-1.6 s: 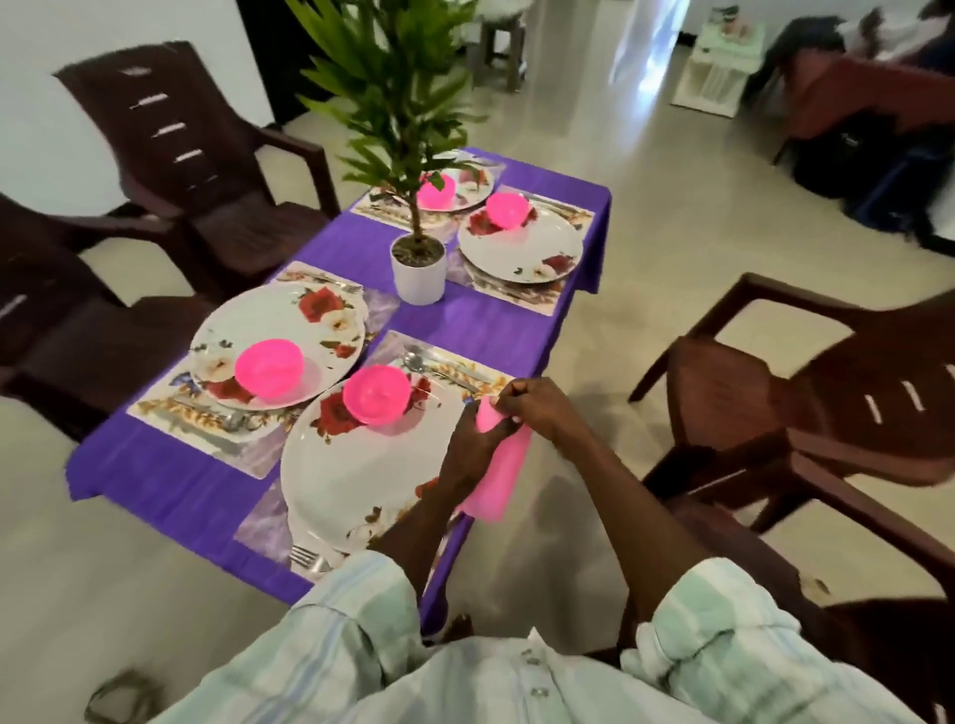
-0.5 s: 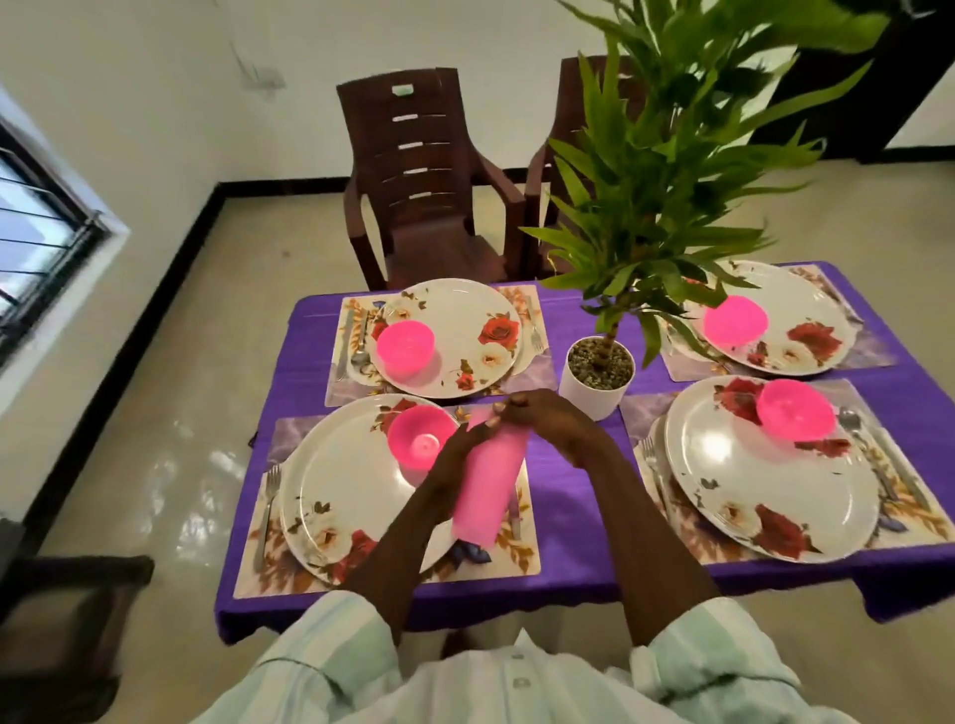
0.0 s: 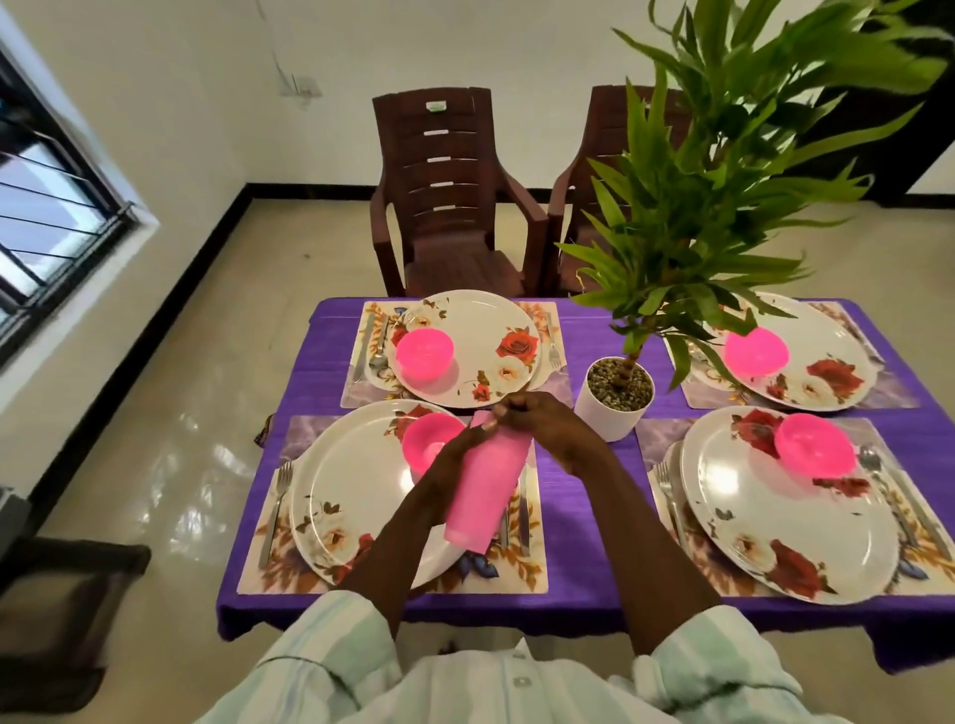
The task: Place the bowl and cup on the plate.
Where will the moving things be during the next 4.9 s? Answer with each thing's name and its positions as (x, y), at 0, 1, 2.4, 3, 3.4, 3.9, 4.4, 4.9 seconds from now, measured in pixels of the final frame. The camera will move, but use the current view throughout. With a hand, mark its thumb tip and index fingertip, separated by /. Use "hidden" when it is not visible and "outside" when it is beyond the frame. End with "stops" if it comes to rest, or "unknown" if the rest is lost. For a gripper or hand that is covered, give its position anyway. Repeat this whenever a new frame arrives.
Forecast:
pink plastic cup: hidden (496, 379) (489, 403) (483, 408) stops
pink plastic cup: (486, 485) (459, 483) (418, 477) (544, 517) (667, 539) (895, 575) (927, 496) outside
left hand: (498, 431)/(505, 447) (468, 421)/(480, 436) (411, 417)/(427, 423) (554, 457)/(578, 490) (695, 478)/(685, 495) (924, 516)/(910, 533) outside/(932, 462) outside/(947, 451)
right hand: (491, 410)/(488, 420) (505, 367)/(515, 371) (470, 427)/(488, 404) (608, 443)/(604, 436) (698, 465)/(687, 472) (919, 507)/(906, 511) outside outside

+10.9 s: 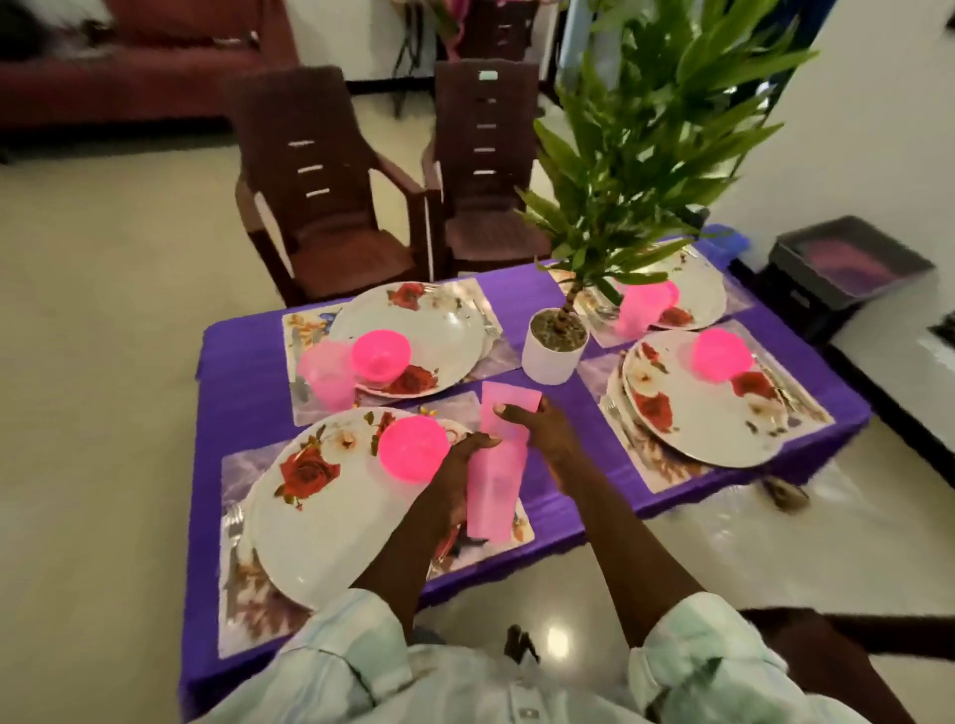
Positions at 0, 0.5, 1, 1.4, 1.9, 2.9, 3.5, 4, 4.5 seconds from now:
pink plastic cup: (509, 408) (472, 365) (449, 387) (450, 388) (449, 398) stops
pink plastic cup: hidden (445, 486) (416, 484) (417, 481) (509, 469) (783, 412) (816, 333) (785, 301) (763, 300)
right hand: (496, 411)/(500, 404) (456, 382)/(493, 338) (436, 414)/(465, 368) (432, 422)/(468, 366) (535, 413)/(548, 391) (789, 397)/(776, 383) (810, 332)/(824, 312) (783, 310)/(790, 288) (766, 314)/(771, 276)

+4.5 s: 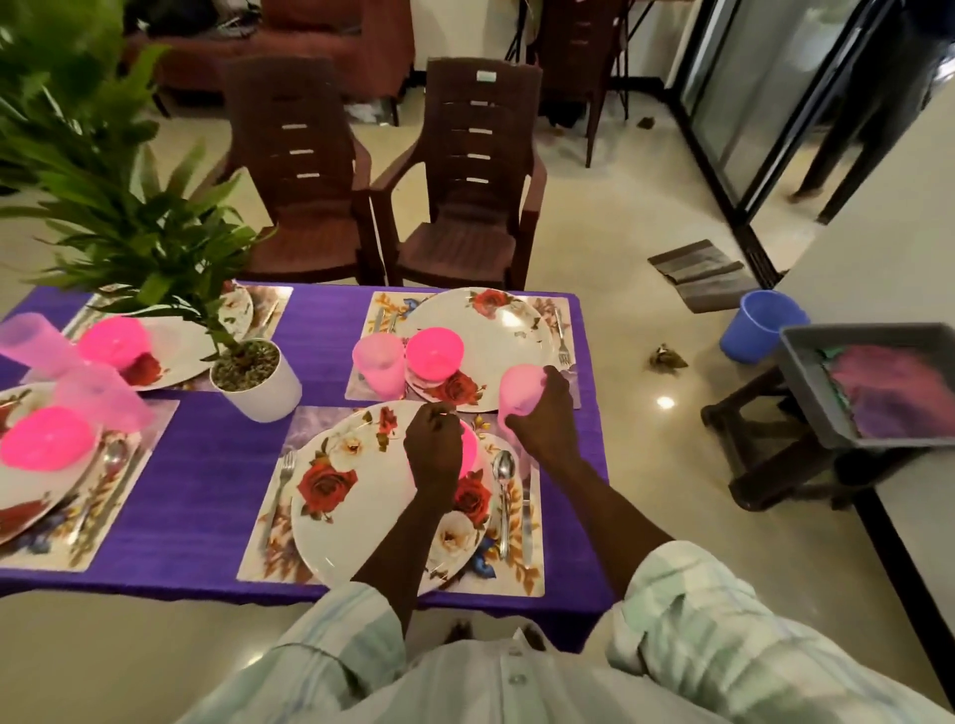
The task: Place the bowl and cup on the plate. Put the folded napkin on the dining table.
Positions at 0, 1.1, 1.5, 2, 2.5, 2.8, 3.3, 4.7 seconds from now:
pink cloth napkin: (892, 391) (892, 391) (892, 391) (892, 391) (892, 391) (892, 391) (892, 391) (910, 383)
left hand: (452, 419)/(462, 413) (444, 410)/(450, 405) (473, 407)/(478, 402) (621, 476)/(629, 481) (777, 582)/(769, 567) (822, 555)/(811, 537) (831, 405)/(825, 396) (872, 342)/(874, 345)
right hand: (502, 419)/(546, 372) (479, 424)/(522, 381) (504, 441)/(553, 388) (646, 520)/(660, 505) (823, 632)/(821, 627) (862, 604)/(861, 603) (876, 455)/(872, 453) (877, 389)/(879, 393)

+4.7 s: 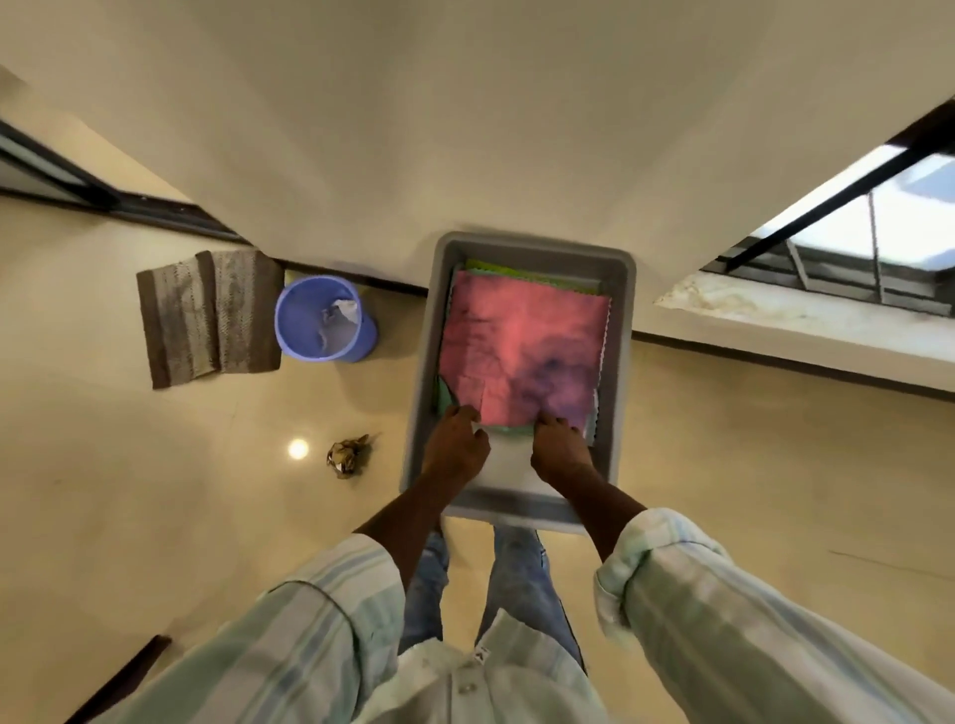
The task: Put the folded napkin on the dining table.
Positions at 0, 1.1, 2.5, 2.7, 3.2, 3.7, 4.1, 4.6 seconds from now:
pink cloth napkin: (522, 349) (541, 409) (529, 316) (531, 336) (518, 323) (490, 418) (510, 449) (504, 442)
left hand: (479, 434)/(479, 421) (484, 363)/(456, 381) (399, 256)/(401, 248) (428, 283)/(409, 302) (393, 319)/(397, 315) (455, 411)/(459, 418) (503, 429)/(515, 442) (504, 430)/(512, 467)
right hand: (542, 445)/(539, 424) (483, 354)/(499, 366) (683, 285)/(678, 316) (684, 300)/(669, 317) (690, 340)/(694, 354) (567, 413)/(562, 399) (511, 443)/(528, 432) (541, 448)/(540, 442)

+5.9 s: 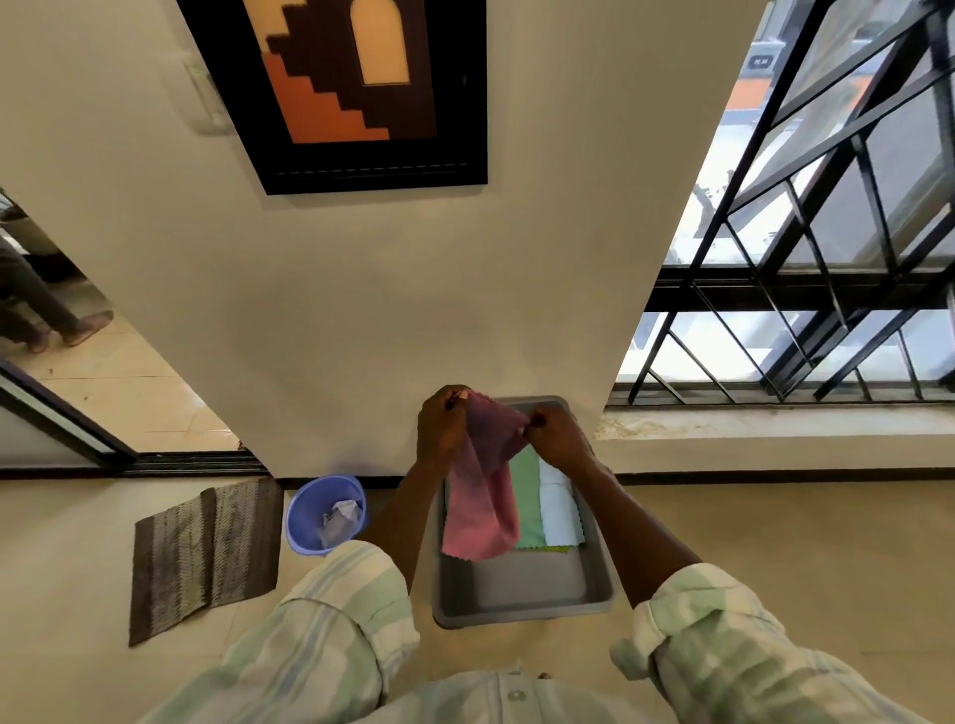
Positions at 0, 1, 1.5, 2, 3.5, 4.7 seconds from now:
pink cloth napkin: (483, 475) (521, 397) (519, 421) (499, 437) (507, 406) (508, 404)
left hand: (460, 399)/(472, 399) (465, 309)/(503, 334) (497, 385)/(513, 384) (479, 405)/(477, 406) (463, 362)/(466, 370) (468, 420)/(476, 400)
right hand: (527, 436)/(522, 435) (556, 311)/(548, 315) (566, 341)/(534, 377) (536, 414)/(537, 409) (558, 356)/(553, 372) (551, 423)/(541, 398)

